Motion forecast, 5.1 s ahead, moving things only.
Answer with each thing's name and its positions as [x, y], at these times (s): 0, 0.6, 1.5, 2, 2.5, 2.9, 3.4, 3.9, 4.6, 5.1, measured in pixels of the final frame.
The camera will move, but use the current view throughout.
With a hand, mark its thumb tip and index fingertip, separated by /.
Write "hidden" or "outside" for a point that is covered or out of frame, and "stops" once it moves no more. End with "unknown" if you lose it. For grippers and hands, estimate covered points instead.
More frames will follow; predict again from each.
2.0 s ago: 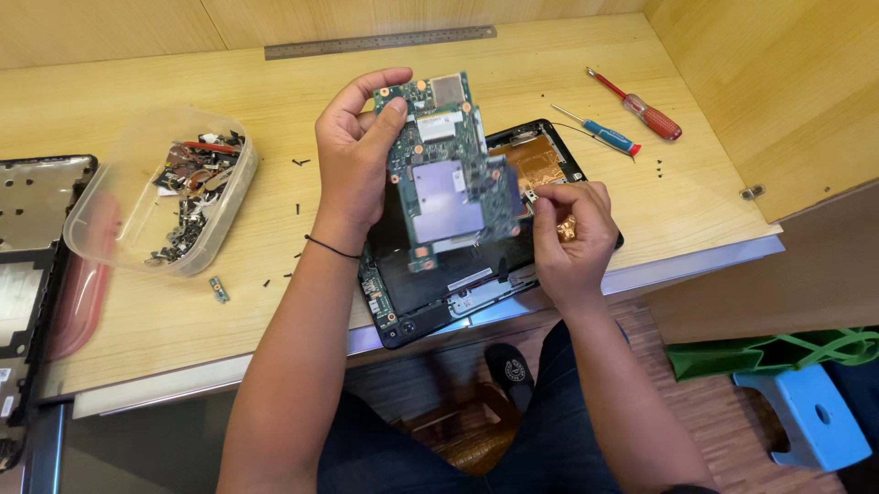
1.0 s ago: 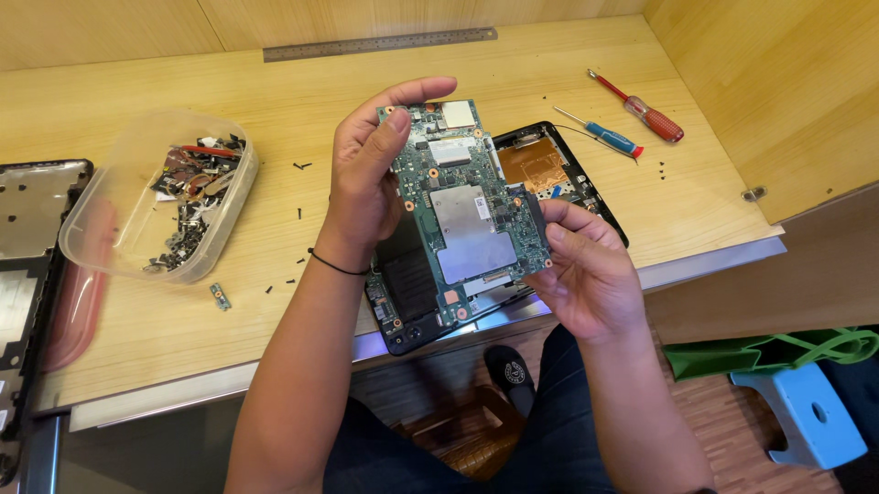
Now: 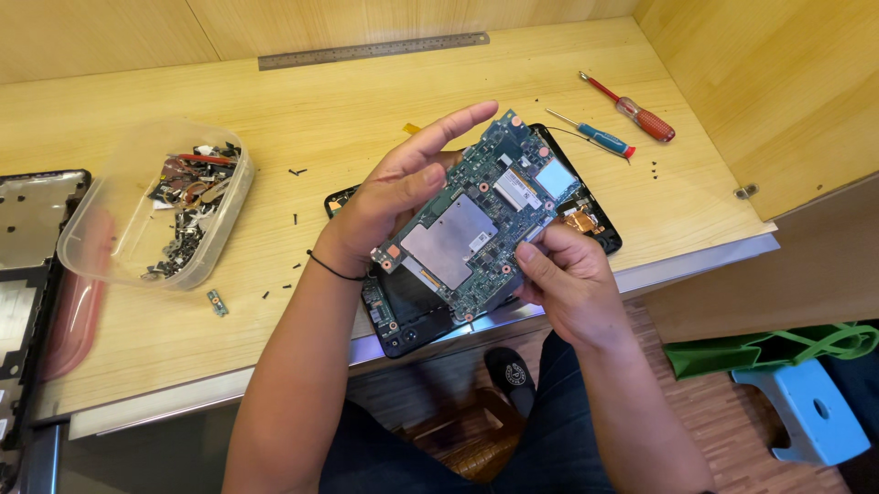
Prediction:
green laptop motherboard: [478, 220] [492, 208] [499, 230] [478, 257] [526, 181] [461, 138] [450, 144] [454, 151] [469, 167] [479, 156]
battery cable with white connector: hidden hidden hidden hidden hidden [533, 210] [509, 212] stops
left hand: [444, 174]/[493, 109] [426, 187]/[504, 126] [455, 209]/[469, 102] [468, 209]/[503, 119] [415, 124]/[451, 108] [401, 118]/[399, 94] [398, 123]/[400, 104] [402, 127]/[407, 112] [423, 143]/[427, 119] [436, 144]/[428, 79]
right hand: [520, 250]/[511, 252] [540, 241]/[527, 241] [543, 251]/[532, 255] [556, 254]/[540, 260] [545, 248]/[534, 241] [550, 214]/[552, 192] [517, 204]/[515, 196] [518, 203]/[518, 201] stops

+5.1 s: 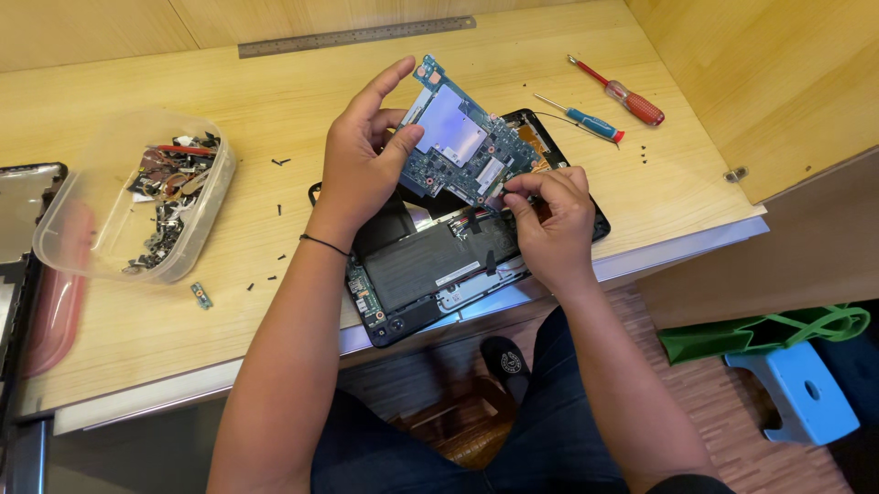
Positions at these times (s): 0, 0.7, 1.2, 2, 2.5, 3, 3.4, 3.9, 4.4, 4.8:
green laptop motherboard: [464, 141] [438, 140] [440, 135] [444, 155] [462, 203] [485, 176] [472, 138] [441, 111] [476, 134] [495, 138]
left hand: [420, 129]/[409, 62] [383, 126]/[371, 71] [381, 112]/[374, 67] [388, 106]/[396, 77] [396, 104]/[431, 109] [440, 169]/[439, 115] [417, 145]/[404, 75] [406, 127]/[373, 65] [445, 157]/[416, 88] [463, 170]/[430, 71]
right hand: [510, 192]/[508, 188] [504, 197]/[502, 186] [502, 195]/[501, 188] [557, 185]/[541, 180] [527, 237]/[528, 211] [551, 165]/[538, 151] [573, 160]/[563, 139] [497, 200]/[499, 179] [495, 184]/[496, 184] [497, 186]/[497, 185]

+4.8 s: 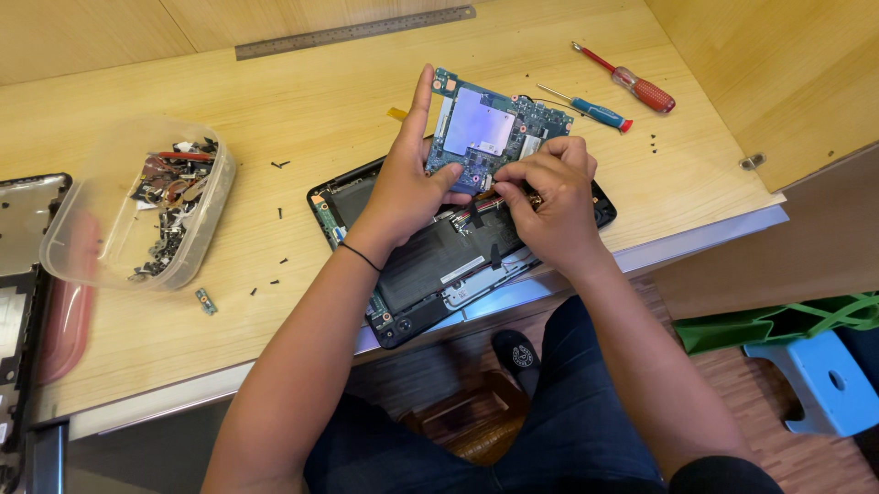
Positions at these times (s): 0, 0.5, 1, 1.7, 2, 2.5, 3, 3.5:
left hand: [462, 168]/[425, 66] [463, 179]/[424, 75] [459, 180]/[417, 89] [463, 181]/[418, 92] [461, 179]/[414, 88] [460, 180]/[419, 86] [465, 184]/[422, 85] [470, 186]/[428, 85]

